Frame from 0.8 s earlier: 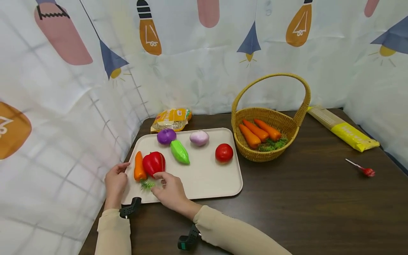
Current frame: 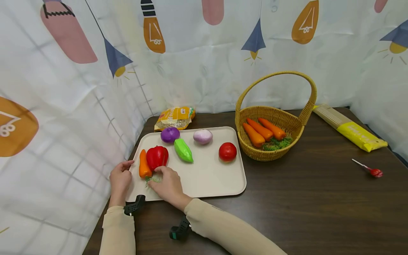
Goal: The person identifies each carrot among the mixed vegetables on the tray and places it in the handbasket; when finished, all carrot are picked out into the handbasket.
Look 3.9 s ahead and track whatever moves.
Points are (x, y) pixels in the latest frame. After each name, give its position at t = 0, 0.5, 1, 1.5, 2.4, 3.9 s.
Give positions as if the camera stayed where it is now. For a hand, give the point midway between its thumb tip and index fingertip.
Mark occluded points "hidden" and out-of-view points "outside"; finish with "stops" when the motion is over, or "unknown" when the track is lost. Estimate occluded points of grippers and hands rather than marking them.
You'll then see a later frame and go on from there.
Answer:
orange carrot with green leaves: (144, 166) (147, 169) (152, 173) (150, 171) (161, 175) (217, 144)
right hand: (143, 178) (153, 181) (155, 180) (146, 178) (158, 178) (222, 142)

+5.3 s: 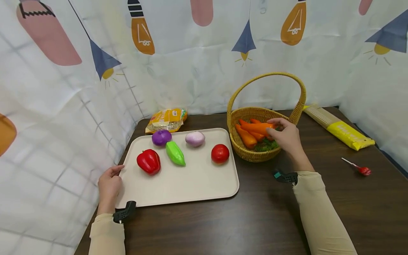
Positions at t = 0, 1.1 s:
orange carrot with green leaves: (258, 128) (247, 134)
right hand: (262, 125) (252, 128)

